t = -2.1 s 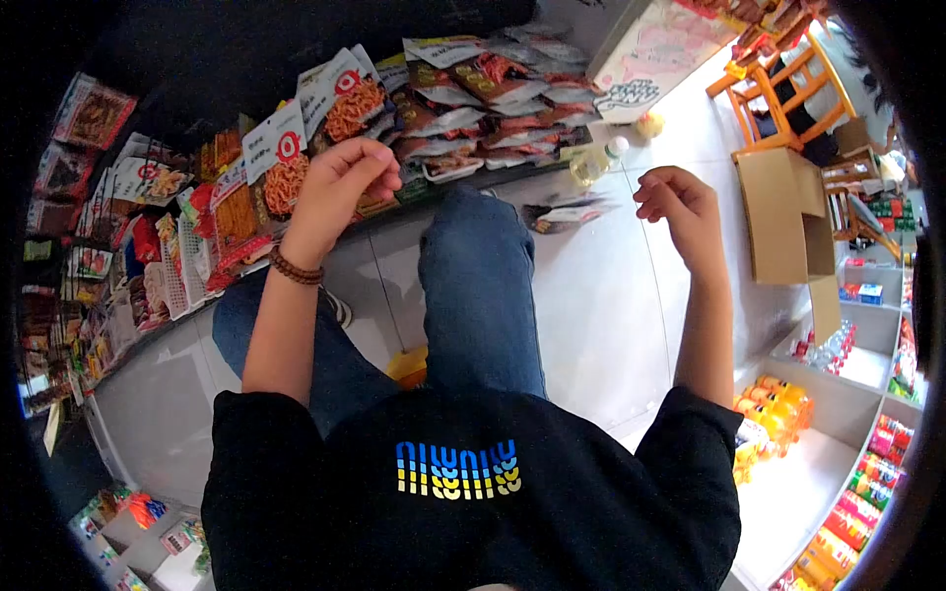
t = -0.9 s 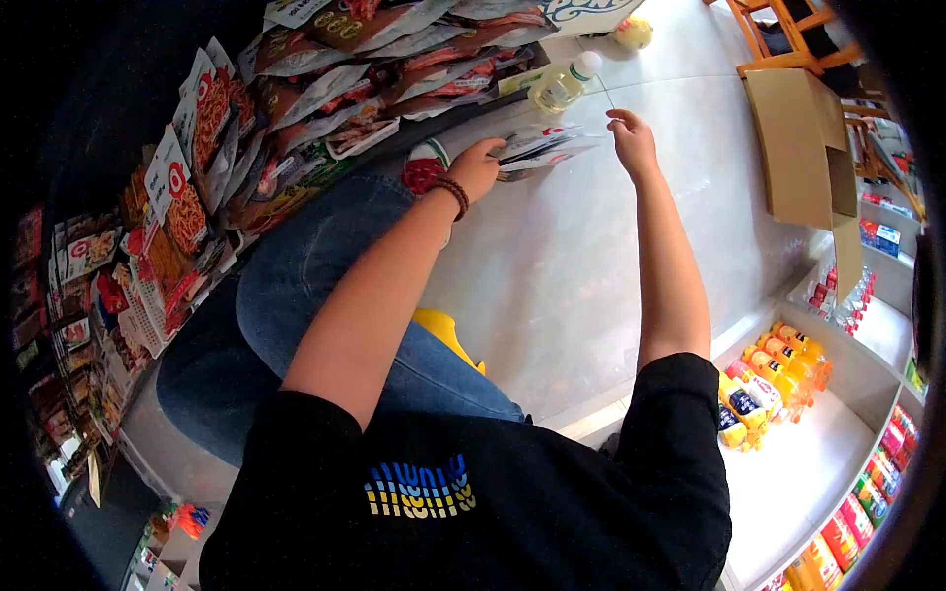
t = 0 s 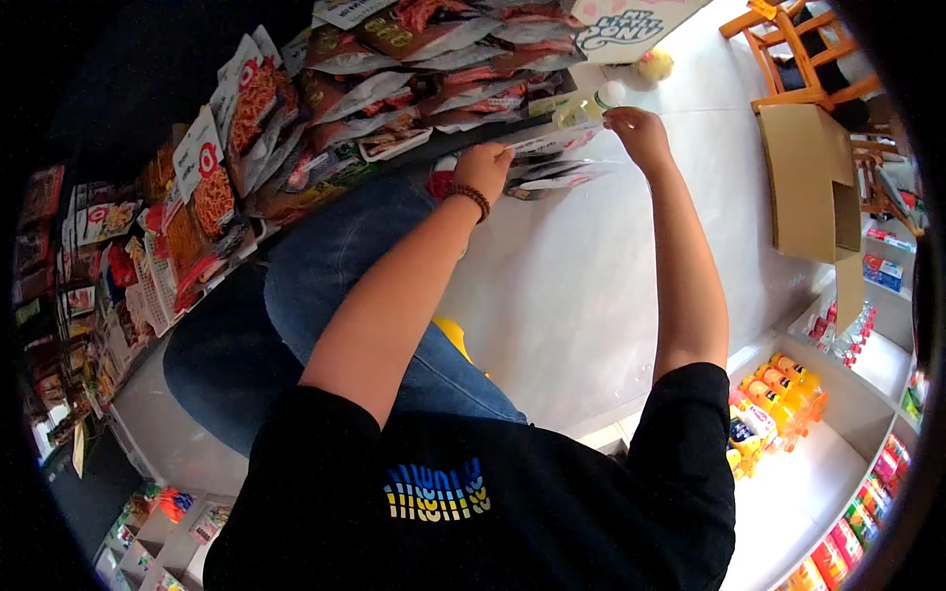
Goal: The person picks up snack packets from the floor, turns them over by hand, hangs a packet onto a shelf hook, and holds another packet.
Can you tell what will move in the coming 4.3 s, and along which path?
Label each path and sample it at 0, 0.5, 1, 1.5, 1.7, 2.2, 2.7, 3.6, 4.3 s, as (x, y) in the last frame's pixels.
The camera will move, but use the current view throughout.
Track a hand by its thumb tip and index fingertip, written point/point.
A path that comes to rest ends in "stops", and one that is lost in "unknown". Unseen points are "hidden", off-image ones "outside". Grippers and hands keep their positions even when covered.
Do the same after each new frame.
white beef snack packet with red mascot: (554, 142) (552, 102) (179, 191) (49, 339) (45, 322) (80, 275) (90, 221) (98, 185) (110, 177)
left hand: (514, 152)/(507, 153) (459, 92)/(451, 83) (58, 270)/(71, 217) unknown
right hand: (611, 122)/(606, 115) (675, 72)/(668, 61) unknown

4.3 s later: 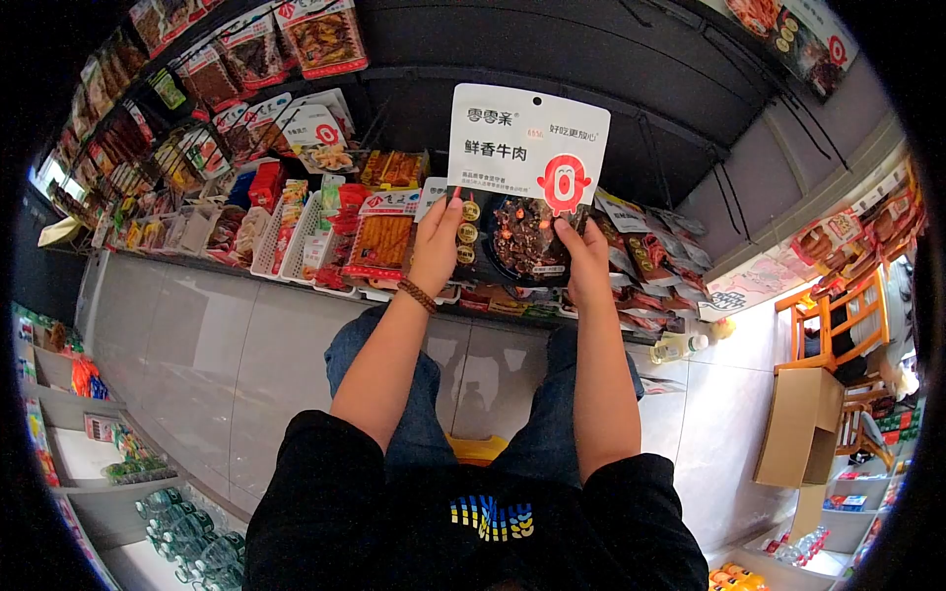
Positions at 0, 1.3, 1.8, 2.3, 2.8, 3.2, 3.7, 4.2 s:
white beef snack packet with red mascot: (523, 183) (522, 121) (526, 125) (529, 126) (527, 132) stops
left hand: (457, 198)/(468, 207) (453, 132)/(469, 143) (462, 137)/(475, 146) (455, 142)/(454, 141) (461, 147)/(454, 149) (461, 149)/(454, 150) (462, 149)/(463, 150) (460, 151)/(468, 153)
right hand: (560, 222)/(557, 212) (560, 160)/(558, 155) (562, 171)/(561, 159) (567, 170)/(565, 161) (565, 174)/(563, 164) stops

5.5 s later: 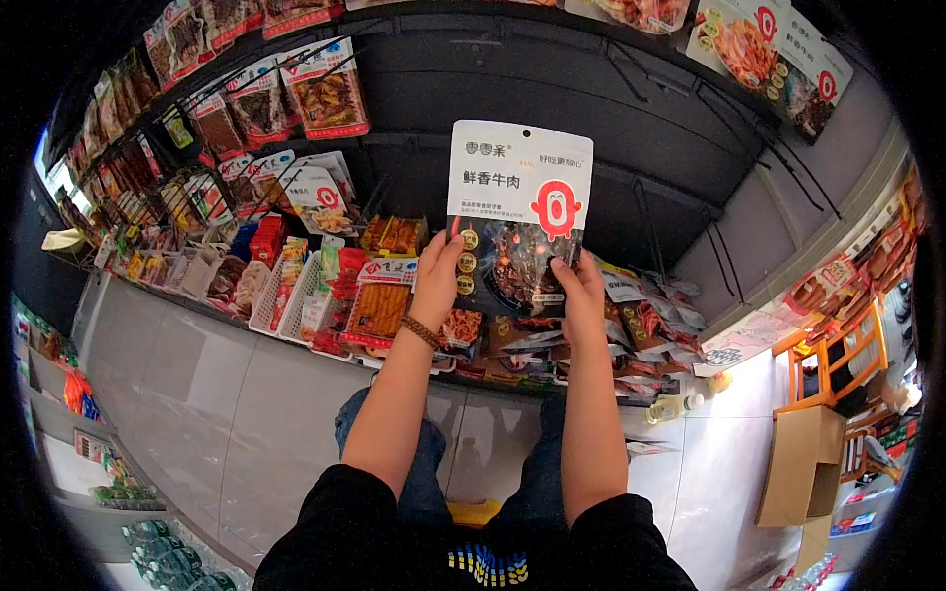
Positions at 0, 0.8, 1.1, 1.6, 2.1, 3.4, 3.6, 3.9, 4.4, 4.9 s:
white beef snack packet with red mascot: (517, 216) (528, 213) (535, 210) (544, 204) (525, 206) (509, 220) (505, 223) (496, 220) (477, 212) (474, 214)
left hand: (458, 234)/(464, 236) (461, 240)/(448, 215) (472, 250)/(463, 223) (521, 277)/(512, 233) (517, 269)/(499, 227) (506, 271)/(495, 229) (496, 266)/(494, 228) (478, 257)/(494, 228) (431, 244)/(467, 228) (404, 243)/(444, 222)
right hand: (556, 260)/(557, 242) (563, 260)/(565, 242) (567, 259)/(572, 244) (563, 258)/(571, 243) (522, 274)/(540, 250) (509, 288)/(519, 253) (518, 286)/(518, 253) (523, 281)/(523, 252) (556, 264)/(549, 250) (557, 262)/(553, 244)

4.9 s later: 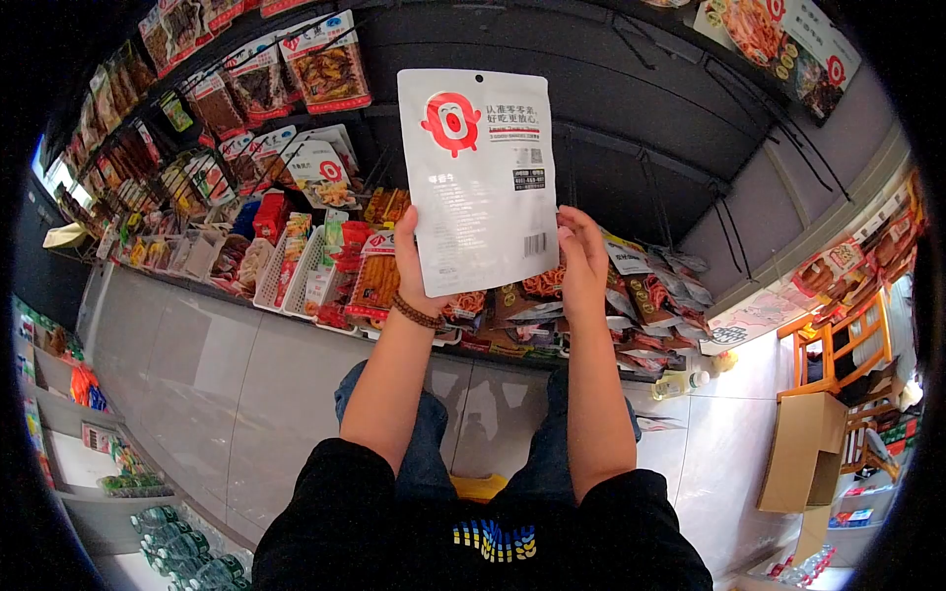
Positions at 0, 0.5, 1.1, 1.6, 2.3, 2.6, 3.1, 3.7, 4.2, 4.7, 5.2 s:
white beef snack packet with red mascot: (480, 180) (508, 184) (514, 185) (511, 187) (508, 192) (506, 193) (504, 195) (506, 196) (510, 192) (516, 188) (518, 185)
left hand: (409, 209)/(451, 188) (424, 215)/(468, 197) (431, 207)/(471, 194) (434, 204)/(472, 196) (440, 202)/(471, 198) (443, 201)/(472, 199) (438, 201)/(471, 197) (439, 202)/(470, 199) (442, 203)/(465, 208) (450, 209)/(458, 226) (451, 208)/(456, 226)

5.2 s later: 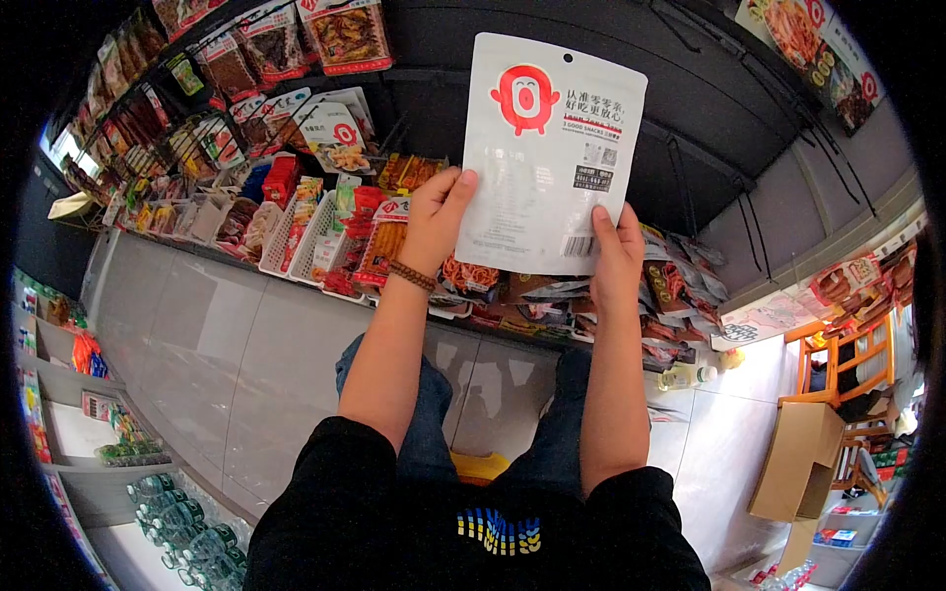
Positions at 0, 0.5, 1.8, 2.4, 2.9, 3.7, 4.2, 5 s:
white beef snack packet with red mascot: (547, 155) (550, 153) (553, 156) (545, 158) (541, 161) (543, 163) (544, 168) (538, 177)
left hand: (474, 174)/(478, 193) (470, 173)/(480, 184) (466, 173)/(478, 180) (458, 170)/(470, 175) (454, 168)/(467, 173) (460, 167)/(473, 172) stops
right hand: (600, 209)/(594, 196) (598, 209)/(594, 196) (599, 217)/(596, 201) (592, 221)/(588, 205) (585, 225)/(581, 205) (587, 220)/(586, 201) (592, 216)/(589, 202) (597, 213)/(592, 201)

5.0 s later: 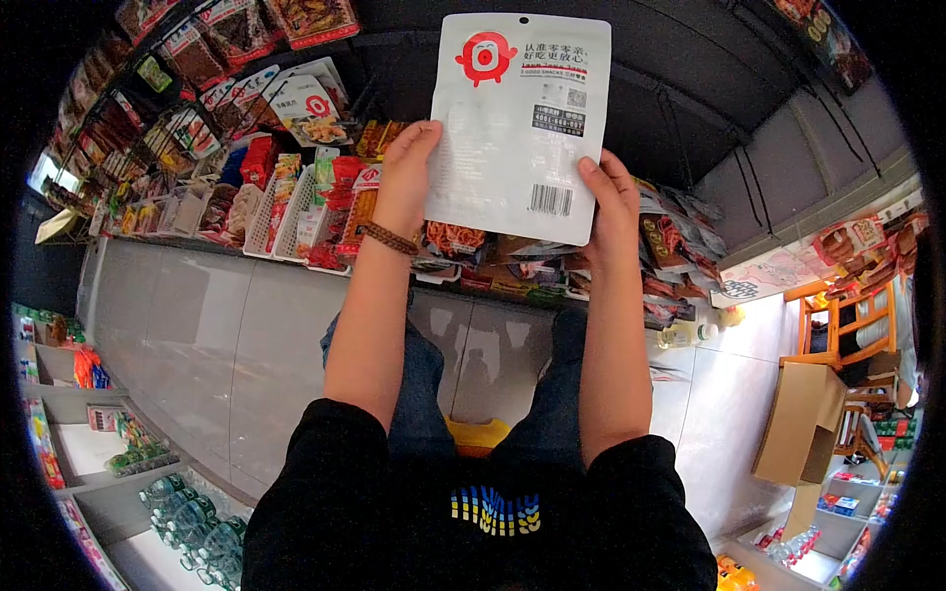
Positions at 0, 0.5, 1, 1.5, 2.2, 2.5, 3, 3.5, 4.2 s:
white beef snack packet with red mascot: (517, 127) (499, 110) (499, 108) (496, 107) (512, 119) (515, 129) (510, 141) (514, 133) (519, 115)
right hand: (585, 162)/(579, 151) (578, 187)/(585, 191) (588, 209)/(577, 178) (590, 204)/(579, 180) (582, 158)/(579, 160) (587, 160)/(590, 175) (592, 159)/(588, 169) (589, 160)/(590, 165) (591, 158)/(588, 152)

